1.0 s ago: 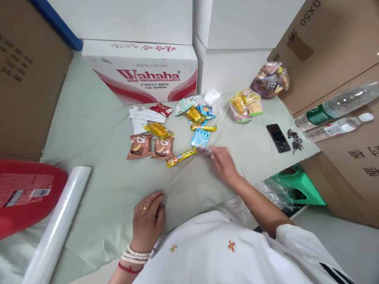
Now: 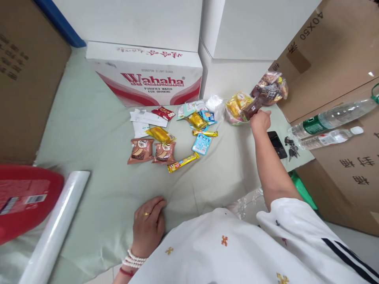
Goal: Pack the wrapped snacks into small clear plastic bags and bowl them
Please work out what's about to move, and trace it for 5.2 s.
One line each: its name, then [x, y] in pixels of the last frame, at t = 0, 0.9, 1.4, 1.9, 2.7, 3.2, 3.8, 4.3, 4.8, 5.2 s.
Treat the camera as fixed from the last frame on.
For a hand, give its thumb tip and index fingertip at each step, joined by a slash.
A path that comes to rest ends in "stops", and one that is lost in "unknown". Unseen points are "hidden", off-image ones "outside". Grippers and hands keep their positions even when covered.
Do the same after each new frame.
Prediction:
dark brown snack packet in clear plastic: [253, 109] [255, 95] stops
small bowl of yellow snacks: [239, 109] [241, 100] stops
large brown snack bag: [271, 88] [271, 88] [271, 88] [271, 88] [269, 81] [267, 76] stops
small clear plastic bag: hidden hidden hidden hidden hidden hidden [217, 113] [218, 115] [210, 176] [203, 171]
right hand: [254, 113]/[255, 114] [244, 112]/[242, 111] [244, 95]/[249, 90] [222, 112]/[226, 109] unknown

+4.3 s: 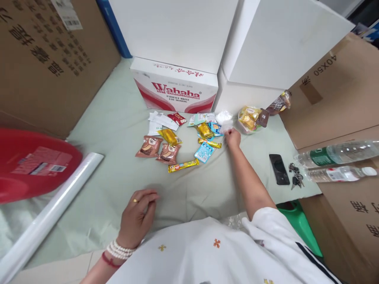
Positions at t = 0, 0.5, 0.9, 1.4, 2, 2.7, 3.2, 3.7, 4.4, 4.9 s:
small clear plastic bag: [226, 129] [205, 185] [200, 178] [194, 182] [204, 174] [222, 175] [212, 187] [211, 190] [208, 190] [206, 196]
long yellow snack bar: [183, 166] [183, 166] [183, 166] [183, 166] [183, 166] [183, 166] [183, 166] [183, 166] [179, 167] [179, 174]
left hand: [153, 200]/[159, 199] [193, 180]/[193, 178] [185, 174]/[182, 177] [186, 178]/[179, 181] [203, 180]/[200, 168] [216, 203]/[207, 182] [186, 167]/[181, 171] [202, 180]/[197, 177] [188, 179]/[184, 166] [214, 177]/[209, 180]
right hand: [227, 130]/[230, 132] [203, 190]/[205, 193] [221, 178]/[219, 175] [203, 180]/[200, 180] [215, 173]/[211, 174] [213, 161]/[210, 161] [219, 163]/[220, 167] [222, 162]/[224, 166] [216, 174]/[216, 176] [210, 186]/[205, 184]

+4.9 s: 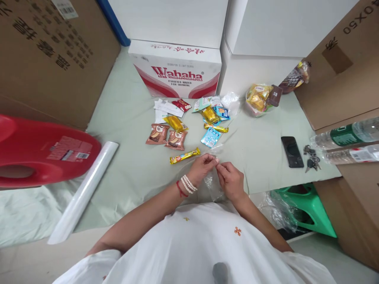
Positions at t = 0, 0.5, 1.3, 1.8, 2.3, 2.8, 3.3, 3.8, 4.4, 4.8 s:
small clear plastic bag: [213, 177] [215, 178] [217, 171] [216, 165] [217, 162] [223, 155] [211, 169] [211, 168] [210, 176] [203, 180]
left hand: [221, 159]/[216, 163] [214, 158]/[212, 165] [213, 163]/[212, 166] [216, 163]/[214, 167] [217, 164]/[214, 167] [215, 164]/[212, 168] [178, 158]/[174, 160] [190, 176]/[191, 160] [183, 189]/[189, 181] [190, 193]/[192, 176]
right hand: [217, 169]/[212, 167] [216, 165]/[216, 163] [223, 155]/[225, 161] [223, 158]/[222, 159] [222, 165]/[221, 166] [218, 163]/[219, 165] [237, 159]/[240, 161] [232, 163]/[234, 168] [243, 170]/[242, 171] [205, 176]/[201, 171]

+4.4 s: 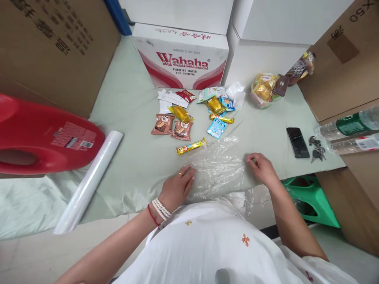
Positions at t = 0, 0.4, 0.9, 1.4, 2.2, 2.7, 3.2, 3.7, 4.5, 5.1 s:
small clear plastic bag: [218, 166] [211, 170] [210, 173] [207, 176] [205, 166] [207, 166] [211, 165] [208, 162] [204, 165] [209, 162]
light brown cookie packet: [182, 129] [182, 129] [180, 130] [202, 163] [205, 164] [208, 165] [212, 164] [205, 163] [201, 166] [202, 167]
left hand: [190, 179]/[195, 171] [198, 183]/[199, 166] [197, 184]/[191, 161] [195, 176]/[188, 155] [179, 164]/[178, 167] [187, 173]/[197, 165] [200, 171]/[210, 165] [201, 170]/[208, 165] [191, 176]/[202, 176] [197, 167]/[201, 165]
right hand: [251, 159]/[249, 161] [213, 166]/[208, 161] [178, 133]/[177, 133] [206, 166]/[202, 161] [229, 163]/[224, 163] [206, 149]/[203, 147] [202, 148]/[199, 141] [210, 163]/[209, 166] [210, 171]/[201, 169] [207, 175]/[198, 174]

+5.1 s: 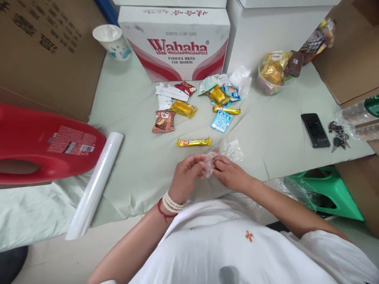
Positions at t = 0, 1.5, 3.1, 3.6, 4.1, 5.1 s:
small clear plastic bag: [216, 158] [222, 155] [262, 104] stops
light brown cookie packet: [208, 163] [221, 155] [261, 103] stops
small clear plastic bag: hidden hidden [249, 79] [243, 112] [237, 147] [233, 153]
white paper cup with blue print: [113, 43] [113, 43] [113, 43] [99, 58] [117, 63] [259, 48]
left hand: [203, 164]/[207, 162] [219, 160]/[220, 159] unknown
right hand: [215, 172]/[205, 172] [230, 165]/[224, 162] [250, 83]/[249, 85] unknown

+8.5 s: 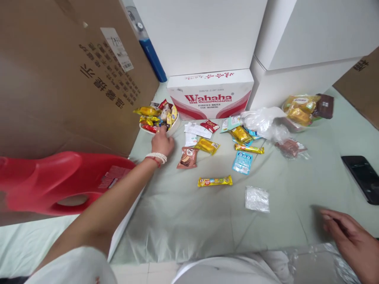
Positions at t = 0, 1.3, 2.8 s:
small clear plastic bag: [257, 199] [253, 198] [240, 211]
white bowl of assorted snacks: [158, 120] [173, 161] [173, 161]
left hand: [170, 139]/[167, 129] [252, 212]/[245, 192] [221, 200]/[221, 206]
right hand: [325, 218]/[320, 212] [264, 207]/[263, 214] [258, 204]/[256, 200]

